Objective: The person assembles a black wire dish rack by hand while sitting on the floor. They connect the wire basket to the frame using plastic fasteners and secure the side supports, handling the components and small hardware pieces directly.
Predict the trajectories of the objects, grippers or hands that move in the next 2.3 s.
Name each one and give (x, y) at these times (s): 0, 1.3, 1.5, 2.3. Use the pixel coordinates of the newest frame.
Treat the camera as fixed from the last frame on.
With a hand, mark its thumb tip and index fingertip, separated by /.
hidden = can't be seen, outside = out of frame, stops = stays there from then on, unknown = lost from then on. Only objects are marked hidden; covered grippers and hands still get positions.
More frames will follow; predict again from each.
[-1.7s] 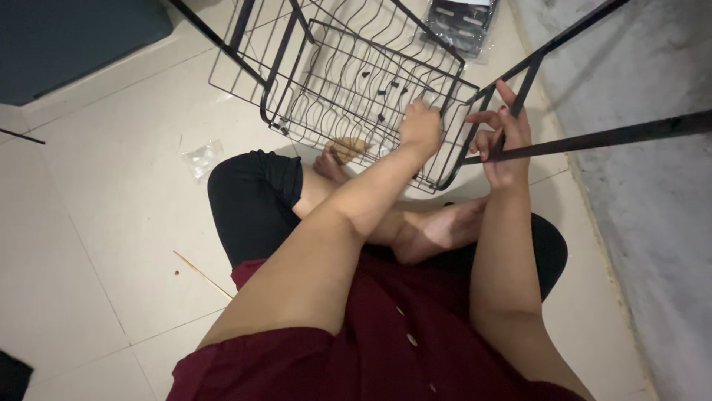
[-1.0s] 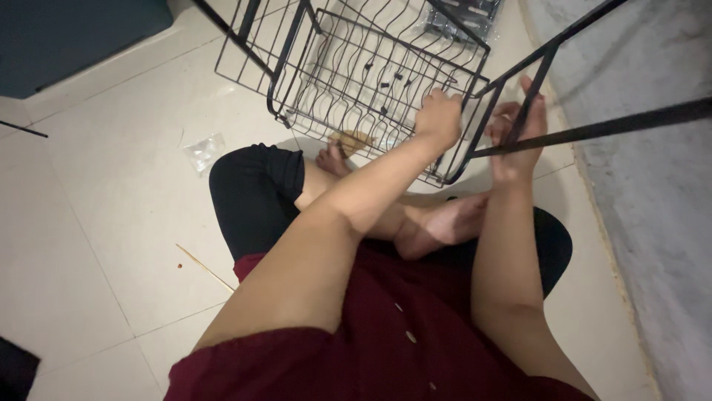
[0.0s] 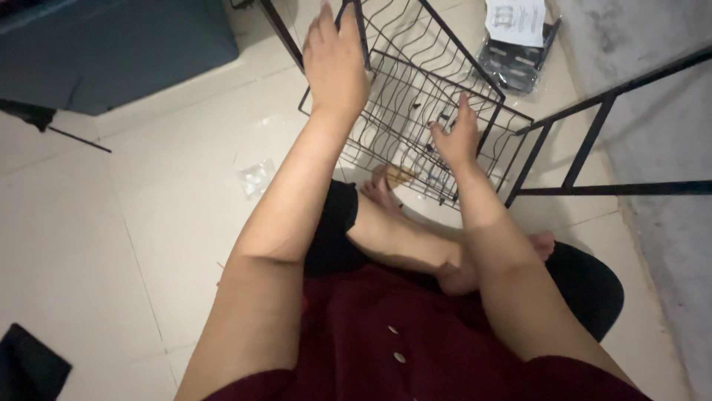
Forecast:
black wire dish basket: (417, 95) (463, 106) (463, 110) (469, 116)
black metal rack frame: (428, 123) (433, 140) (430, 144) (429, 137)
left hand: (349, 62)/(346, 2) (317, 49)/(322, 61) (316, 49)/(309, 72) (431, 119)/(415, 56)
right hand: (433, 124)/(465, 91) (508, 112)/(550, 83) (502, 115)/(538, 83) (517, 128)/(528, 119)

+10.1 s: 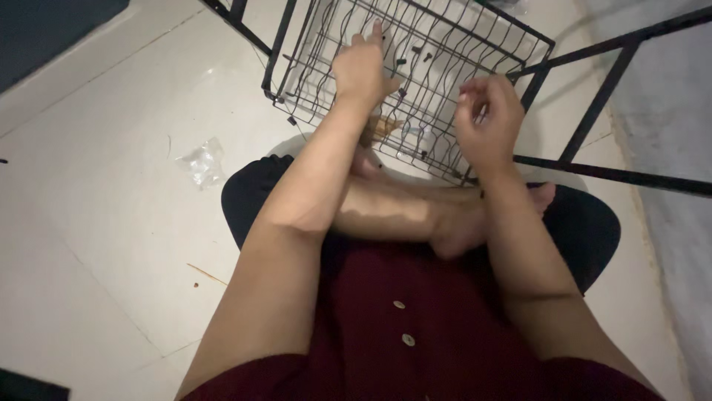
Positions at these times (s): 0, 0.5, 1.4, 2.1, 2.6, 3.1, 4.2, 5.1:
black wire dish basket: (412, 80) (394, 89) (383, 71) (393, 78) (404, 82) (372, 60) (405, 63) (405, 63)
black metal rack frame: (398, 78) (398, 78) (389, 69) (389, 76) (401, 81) (392, 56) (394, 83) (384, 81)
small silver screw: hidden hidden hidden hidden (405, 126) (453, 97) hidden hidden
left hand: (395, 85)/(374, 21) (389, 95)/(373, 47) (380, 114)/(378, 103) (372, 86)/(376, 79) (370, 84)/(375, 77) (408, 85)/(425, 63) (538, 143)/(546, 123) (526, 117)/(537, 105)
right hand: (466, 97)/(467, 95) (429, 182)/(440, 156) (443, 79)/(447, 71) (394, 146)/(396, 142) (410, 128)/(413, 124) (461, 103)/(464, 96) (584, 135)/(584, 131) (601, 147)/(617, 164)

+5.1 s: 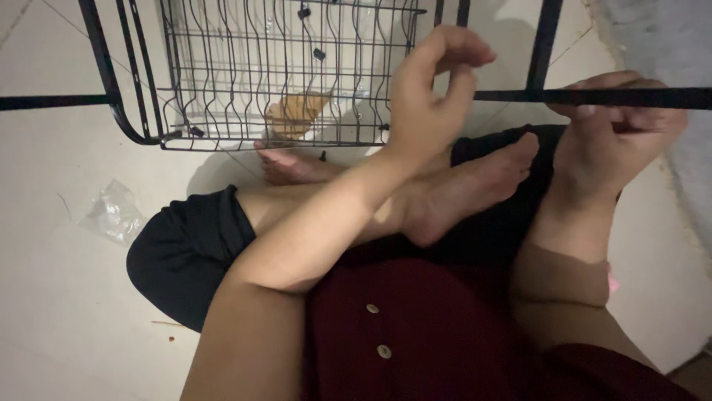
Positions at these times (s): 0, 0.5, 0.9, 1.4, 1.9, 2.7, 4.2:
black wire dish basket: (291, 65) (291, 65) (291, 65) (291, 65) (291, 65) (291, 65) (284, 81)
black metal rack frame: (289, 61) (271, 74) (267, 76) (264, 64) (271, 46) (271, 44) (290, 63)
left hand: (482, 75)/(494, 56) (539, 107)/(550, 50) (544, 120)/(562, 55) (535, 98)/(544, 40) (512, 67)/(525, 13) (513, 71)/(527, 15) (370, 117)/(380, 74)
right hand: (584, 91)/(606, 108) (605, 99)/(616, 106) (627, 97)/(627, 116) (573, 99)/(582, 106) (549, 68)/(554, 68) (556, 65)/(547, 64) (460, 57)/(458, 35)

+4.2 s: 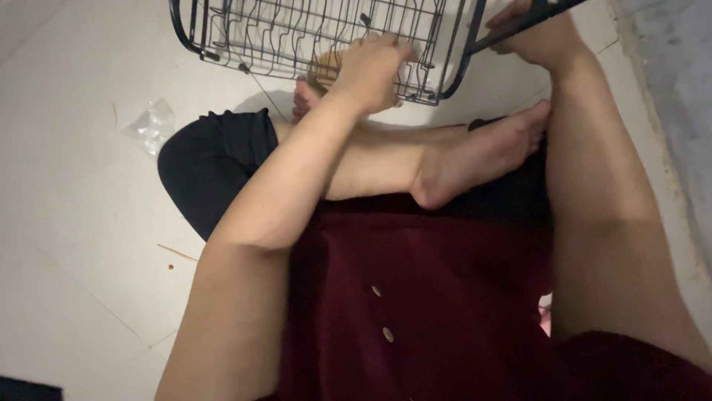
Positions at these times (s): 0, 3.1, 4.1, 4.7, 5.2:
black wire dish basket: (325, 42) outside outside stops
black metal rack frame: (328, 36) outside outside outside outside
left hand: (398, 96)/(414, 53) outside outside (495, 67)/(500, 49) outside
right hand: (492, 48)/(492, 27) (393, 75)/(391, 69) outside outside outside

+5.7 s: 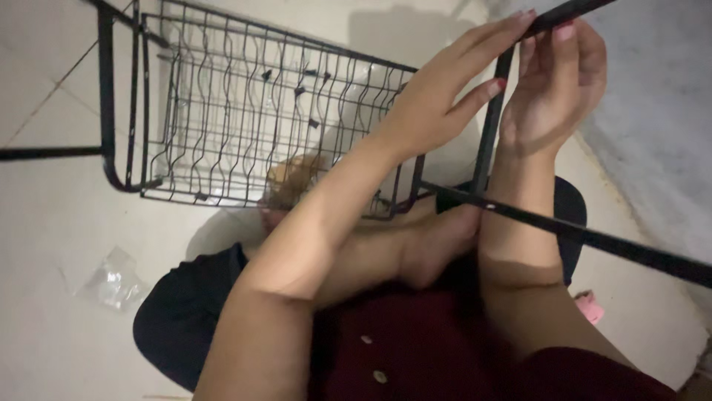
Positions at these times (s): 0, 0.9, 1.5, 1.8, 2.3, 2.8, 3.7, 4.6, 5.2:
black metal rack frame: (273, 114) (274, 92) (277, 93) (283, 98) (284, 94) (286, 93) (280, 101) (281, 129) (279, 129)
small silver screw: (491, 206) (491, 206) (491, 206) (491, 206) (491, 206) (491, 206) (491, 206) (449, 163) (451, 164)
small silver screw: hidden (528, 43) (526, 36) (522, 36) (517, 30) (520, 28) hidden hidden hidden
left hand: (497, 85)/(516, 28) (496, 93)/(516, 35) (492, 89)/(517, 28) (492, 88)/(517, 30) (490, 83)/(516, 15) (490, 83)/(517, 18) (480, 66)/outside (440, 155)/(445, 146) (440, 153)/(442, 146)
right hand: (571, 33)/(566, 26) (560, 47)/(553, 50) (549, 42)/(537, 46) (532, 46)/(544, 40) (542, 32)/(536, 37) (533, 34)/(540, 31) (513, 59)/(519, 33) (446, 159)/(461, 149) (443, 156)/(464, 150)

